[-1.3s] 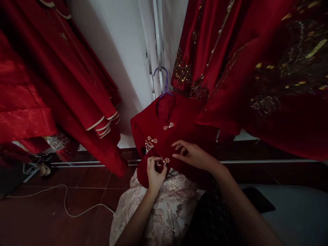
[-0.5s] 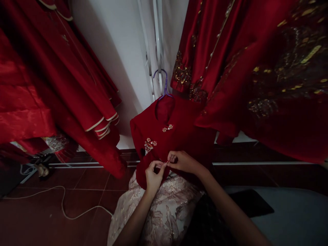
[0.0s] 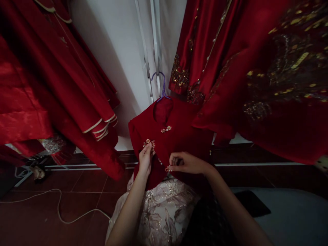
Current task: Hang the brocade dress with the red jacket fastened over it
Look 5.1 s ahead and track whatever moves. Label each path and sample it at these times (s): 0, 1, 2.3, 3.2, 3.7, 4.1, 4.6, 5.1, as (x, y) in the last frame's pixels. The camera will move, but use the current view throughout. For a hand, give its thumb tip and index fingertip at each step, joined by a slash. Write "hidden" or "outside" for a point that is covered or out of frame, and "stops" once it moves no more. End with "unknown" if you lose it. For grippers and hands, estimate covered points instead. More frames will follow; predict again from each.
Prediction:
red jacket with flower clasps: (168, 141) (166, 142) (164, 145) (161, 116) (153, 129) (146, 141) (136, 156) (136, 156)
pale pink brocade dress: (156, 212) (156, 212) (156, 212) (156, 212) (156, 212) (160, 185) stops
left hand: (151, 144)/(153, 143) (151, 145)/(152, 144) (168, 130)/(169, 131) (136, 126)/(132, 115) unknown
right hand: (170, 170)/(172, 167) (169, 170)/(170, 167) (176, 147)/(172, 144) (187, 115)/(192, 116) unknown

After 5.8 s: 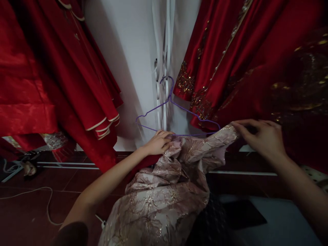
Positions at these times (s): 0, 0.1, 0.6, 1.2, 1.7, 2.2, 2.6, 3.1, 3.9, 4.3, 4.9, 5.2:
red jacket with flower clasps: (147, 162) (147, 162) (147, 162) (147, 162) (147, 162) (147, 162) (147, 162) (147, 162) (141, 158) (139, 145) (163, 136) (156, 132)
purple wire hanger: (170, 100) (170, 100) (170, 100) (177, 99) (176, 99) (176, 99) (176, 99) (176, 99) (176, 98) (176, 99) (172, 99) (171, 99)
left hand: (172, 145)/(173, 147) (173, 145)/(174, 147) (173, 141)/(173, 140) (138, 131)/(140, 132) (141, 128)/(142, 130) (139, 131)/(140, 130) (138, 130)/(139, 129) (144, 124)/(146, 127) (136, 153)/(134, 151) (144, 118)/(142, 120) (164, 101)/(163, 103) (157, 103)/(157, 109)
right hand: (236, 125)/(234, 123) (233, 124)/(230, 122) (205, 117)/(205, 115) (212, 111)/(215, 111) (212, 110)/(217, 112) (212, 110)/(216, 112) (212, 110)/(217, 112) (210, 110)/(215, 113) (210, 111)/(214, 114) (211, 111)/(217, 115) (201, 114)/(211, 121) (179, 127)/(181, 131)

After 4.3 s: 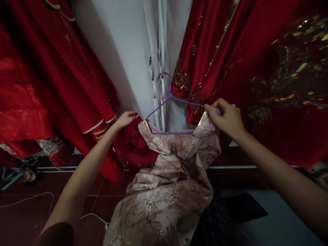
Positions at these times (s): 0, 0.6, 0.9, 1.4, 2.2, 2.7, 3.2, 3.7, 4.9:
red jacket with flower clasps: (134, 145) (156, 135) (149, 131) (134, 136) (145, 123) (147, 123) (160, 123) (163, 124) (170, 127)
pale pink brocade dress: (167, 189) (168, 191) (162, 200) stops
left hand: (140, 117)/(139, 120) (159, 99)/(158, 101) (153, 101)/(153, 108) (152, 104)/(160, 111) (147, 109)/(145, 113) (150, 110)/(149, 114) (151, 111)/(150, 116) (152, 112)/(151, 117) (152, 118)/(152, 118)
right hand: (206, 107)/(212, 111) (196, 111)/(207, 118) (175, 125)/(178, 129) (169, 129)/(163, 133) (180, 114)/(180, 109) unknown

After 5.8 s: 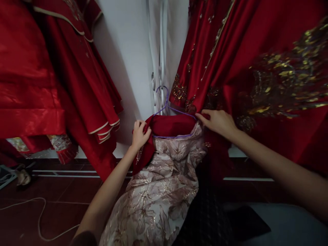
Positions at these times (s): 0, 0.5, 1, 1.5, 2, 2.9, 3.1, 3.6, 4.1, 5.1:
red jacket with flower clasps: (172, 126) (167, 134) (170, 135) (169, 134) (168, 134) (169, 139) stops
left hand: (150, 129)/(149, 129) (163, 143)/(164, 136) (165, 143)/(162, 140) (164, 147)/(165, 143) (164, 146)/(165, 144) (163, 166)/(167, 152) (165, 166)/(167, 151) (172, 173)/(174, 152) (170, 157)/(167, 156) (172, 163)/(172, 164)
right hand: (196, 117)/(201, 117) (168, 138)/(172, 137) (168, 146)/(169, 140) (168, 143)/(167, 139) (168, 144)/(166, 138) (171, 162)/(177, 156) (174, 155)/(175, 157) (178, 161)/(175, 159) (180, 171)/(182, 152) (175, 162)/(173, 158)

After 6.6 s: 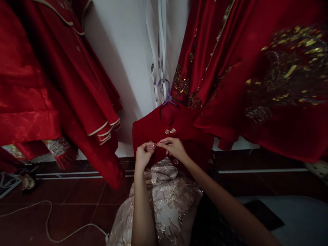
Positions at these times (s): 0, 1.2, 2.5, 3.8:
left hand: (155, 149)/(154, 145) (155, 153)/(153, 151) (154, 155)/(148, 147) (151, 156)/(148, 154)
right hand: (159, 144)/(160, 143) (177, 161)/(177, 162) (181, 162)/(180, 159) (178, 157)/(183, 157)

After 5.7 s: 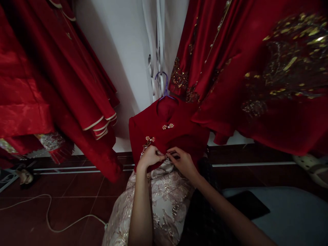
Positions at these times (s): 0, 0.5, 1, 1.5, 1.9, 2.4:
left hand: (165, 158)/(163, 161) (162, 157)/(162, 158) (162, 162)/(159, 156) (168, 158)/(163, 159) stops
right hand: (170, 156)/(167, 153) (170, 158)/(167, 155) (176, 152)/(175, 147) (174, 157)/(171, 154) stops

